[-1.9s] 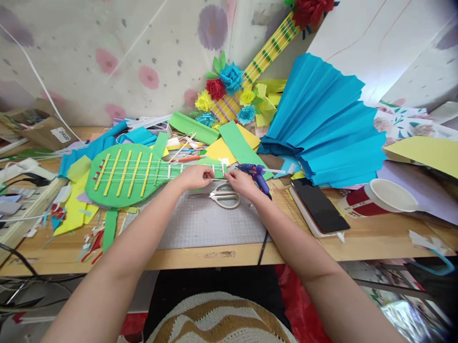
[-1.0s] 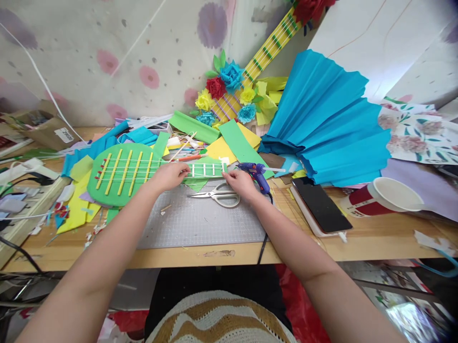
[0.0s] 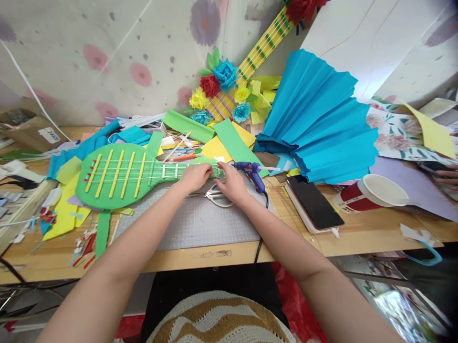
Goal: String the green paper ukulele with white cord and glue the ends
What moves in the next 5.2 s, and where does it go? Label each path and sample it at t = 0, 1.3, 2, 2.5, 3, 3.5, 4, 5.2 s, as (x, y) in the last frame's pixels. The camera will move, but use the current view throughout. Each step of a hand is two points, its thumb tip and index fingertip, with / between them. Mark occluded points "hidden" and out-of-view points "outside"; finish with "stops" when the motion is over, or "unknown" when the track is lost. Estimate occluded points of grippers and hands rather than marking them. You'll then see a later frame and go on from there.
green paper ukulele: (130, 174) (129, 174) (117, 187) stops
white cord: (149, 179) (148, 180) (139, 191) stops
left hand: (211, 171)/(210, 174) (208, 182)/(209, 160) (196, 192)/(197, 174) (206, 185)/(205, 184) (206, 184)/(206, 185) (206, 181)/(209, 178) (207, 182)/(214, 182) (208, 179)/(215, 184)
right hand: (217, 179)/(216, 164) (220, 175)/(220, 176) (218, 183)/(221, 186) stops

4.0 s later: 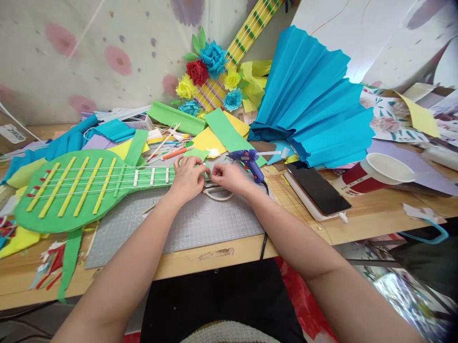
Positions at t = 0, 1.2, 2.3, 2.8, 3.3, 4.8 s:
left hand: (200, 175)/(208, 175) (201, 172)/(209, 177) (201, 185)/(199, 184) (192, 183)/(196, 183) (195, 176)/(197, 179) (188, 180)/(190, 174)
right hand: (212, 177)/(213, 180) (215, 179)/(215, 181) (212, 178)/(216, 178) (211, 176)/(215, 177) (210, 175)/(216, 177) (198, 180)/(197, 177)

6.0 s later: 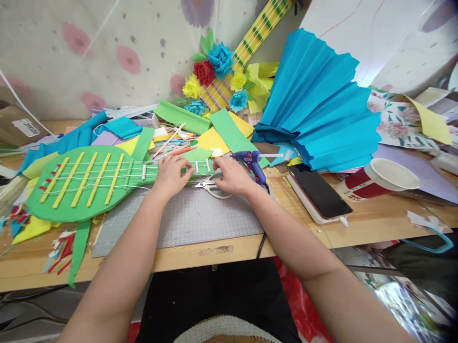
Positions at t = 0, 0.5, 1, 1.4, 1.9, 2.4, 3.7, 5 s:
left hand: (191, 169)/(192, 171) (196, 173)/(195, 172) (196, 171)/(196, 171) (200, 175)/(199, 168) (202, 173)/(203, 157) (201, 176)/(202, 161) (203, 173)/(203, 174) (203, 171)/(203, 172)
right hand: (220, 178)/(213, 171) (206, 177)/(206, 172) (205, 174)/(203, 168) (206, 173)/(204, 168) (212, 170)/(209, 169) (211, 174)/(211, 171) (206, 169)/(210, 173) (217, 173)/(214, 171)

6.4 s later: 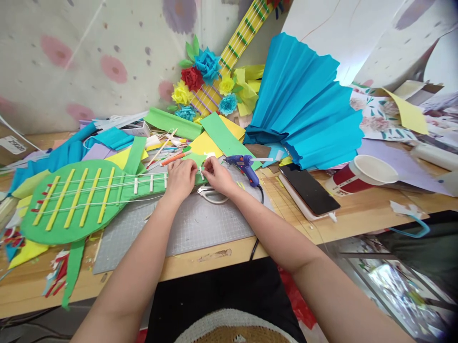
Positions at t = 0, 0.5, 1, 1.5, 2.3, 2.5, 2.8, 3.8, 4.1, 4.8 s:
left hand: (194, 170)/(196, 170) (195, 173)/(199, 169) (202, 175)/(201, 171) (201, 175)/(201, 160) (199, 174)/(200, 174) (199, 177)/(199, 179) (199, 178)/(199, 180) (197, 176)/(198, 177) (197, 175)/(198, 177) (192, 176)/(192, 180)
right hand: (202, 172)/(203, 168) (199, 169)/(203, 170) (205, 173)/(198, 173) (204, 169)/(200, 167) (202, 171)/(198, 169) (204, 171)/(199, 167) (204, 177)/(202, 177) (206, 176)/(204, 171) (205, 174)/(205, 176) (210, 172)/(208, 173)

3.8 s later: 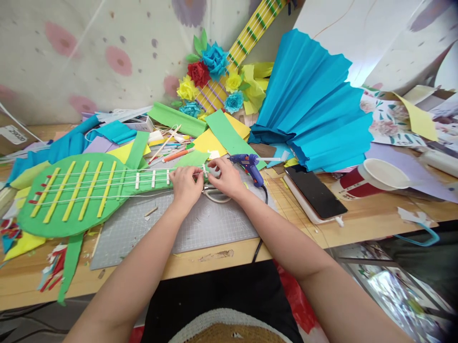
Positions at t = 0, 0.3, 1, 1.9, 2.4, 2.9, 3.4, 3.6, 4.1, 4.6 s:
left hand: (201, 173)/(201, 174) (201, 172)/(201, 174) (195, 173)/(195, 177) (202, 173)/(202, 174) (203, 172)/(200, 169) (201, 173)/(203, 169) (203, 168)/(201, 165) (201, 175)/(201, 168) (204, 174)/(205, 169) (202, 175)/(201, 164)

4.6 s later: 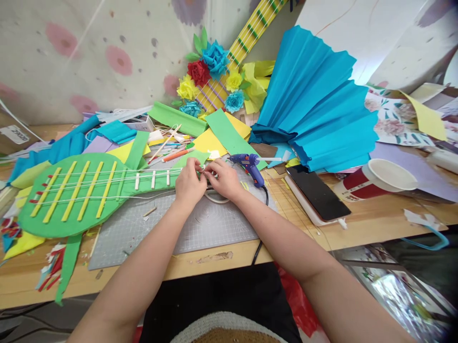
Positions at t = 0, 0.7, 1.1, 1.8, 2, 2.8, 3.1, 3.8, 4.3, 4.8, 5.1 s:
left hand: (201, 175)/(200, 165) (199, 172)/(201, 168) (201, 172)/(203, 170) (200, 174)/(200, 174) (200, 175)/(200, 175) (199, 173)/(200, 174) (199, 173)/(199, 174) (199, 173)/(199, 174) (196, 176)/(199, 176) stops
right hand: (206, 172)/(204, 174) (205, 169)/(204, 173) (206, 169)/(204, 172) (208, 171)/(206, 171) (207, 174)/(205, 173) (205, 175)/(203, 173) (205, 174)/(204, 175) (210, 173)/(210, 173) (215, 173)/(212, 170) (207, 169)/(204, 169) (210, 168)/(209, 170)

